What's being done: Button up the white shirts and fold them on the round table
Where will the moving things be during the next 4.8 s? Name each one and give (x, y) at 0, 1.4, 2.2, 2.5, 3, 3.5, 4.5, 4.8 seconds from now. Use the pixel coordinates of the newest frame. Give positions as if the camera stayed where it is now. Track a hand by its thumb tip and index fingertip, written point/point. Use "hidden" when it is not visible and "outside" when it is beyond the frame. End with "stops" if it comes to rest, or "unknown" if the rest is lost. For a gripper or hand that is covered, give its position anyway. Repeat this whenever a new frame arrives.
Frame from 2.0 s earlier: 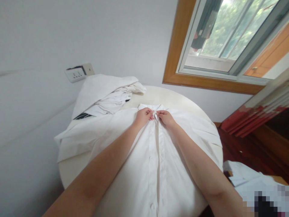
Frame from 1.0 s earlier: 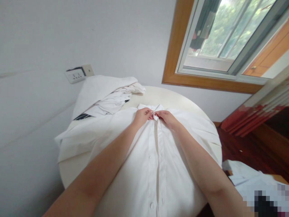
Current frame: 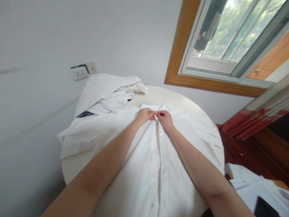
left hand: (158, 112)/(154, 114) (154, 113)/(154, 115) (154, 115)/(154, 114) stops

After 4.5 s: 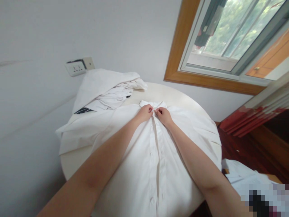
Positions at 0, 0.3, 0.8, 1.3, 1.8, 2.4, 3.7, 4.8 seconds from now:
left hand: (152, 113)/(153, 111) (153, 113)/(153, 111) (152, 113)/(153, 111) (152, 112)/(153, 111) (152, 112)/(153, 111) (152, 113)/(153, 109) (151, 123)/(152, 124) (155, 121)/(152, 121)
right hand: (155, 110)/(155, 114) (157, 111)/(156, 114) (156, 112)/(155, 114) (156, 110)/(155, 113) (157, 110)/(156, 113) (157, 112)/(155, 114) (154, 130)/(156, 125) (159, 124)/(159, 125)

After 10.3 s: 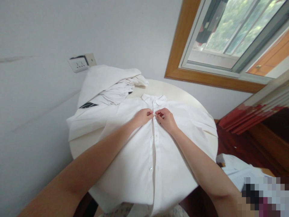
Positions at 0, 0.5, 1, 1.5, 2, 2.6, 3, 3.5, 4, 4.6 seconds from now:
white button-up shirt: (153, 141) (153, 141) (153, 141) (153, 141) (153, 142) (153, 138) (152, 135) (153, 135) (153, 137) (153, 138)
left hand: (153, 115)/(153, 116) (152, 115)/(153, 117) (153, 115)/(153, 117) (153, 115)/(153, 116) (152, 116)/(152, 118) (153, 111)/(152, 113) (153, 106)/(152, 108) (152, 113)/(153, 112) (152, 123)/(153, 123) (152, 123)/(153, 124)
right hand: (157, 115)/(155, 115) (157, 115)/(155, 114) (156, 114)/(155, 115) (156, 113)/(156, 117) (155, 113)/(156, 118) (155, 110)/(154, 114) (155, 106)/(154, 108) (158, 113)/(157, 112) (156, 124)/(157, 123) (159, 127)/(159, 125)

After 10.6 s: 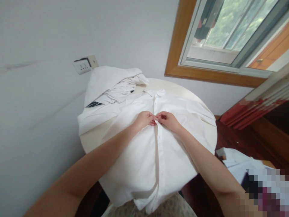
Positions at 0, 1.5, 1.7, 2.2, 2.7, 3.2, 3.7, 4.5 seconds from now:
white button-up shirt: (156, 133) (156, 134) (156, 132) (156, 134) (156, 123) (157, 118) stops
left hand: (155, 117)/(154, 118) (154, 119)/(153, 116) (155, 123)/(154, 117) (147, 127)/(150, 120) (150, 113)/(150, 106) (149, 108)/(149, 102) (152, 113)/(155, 111) (155, 119)/(153, 119)
right hand: (156, 118)/(156, 119) (157, 116)/(158, 122) (158, 116)/(158, 121) (166, 129)/(165, 120) unknown

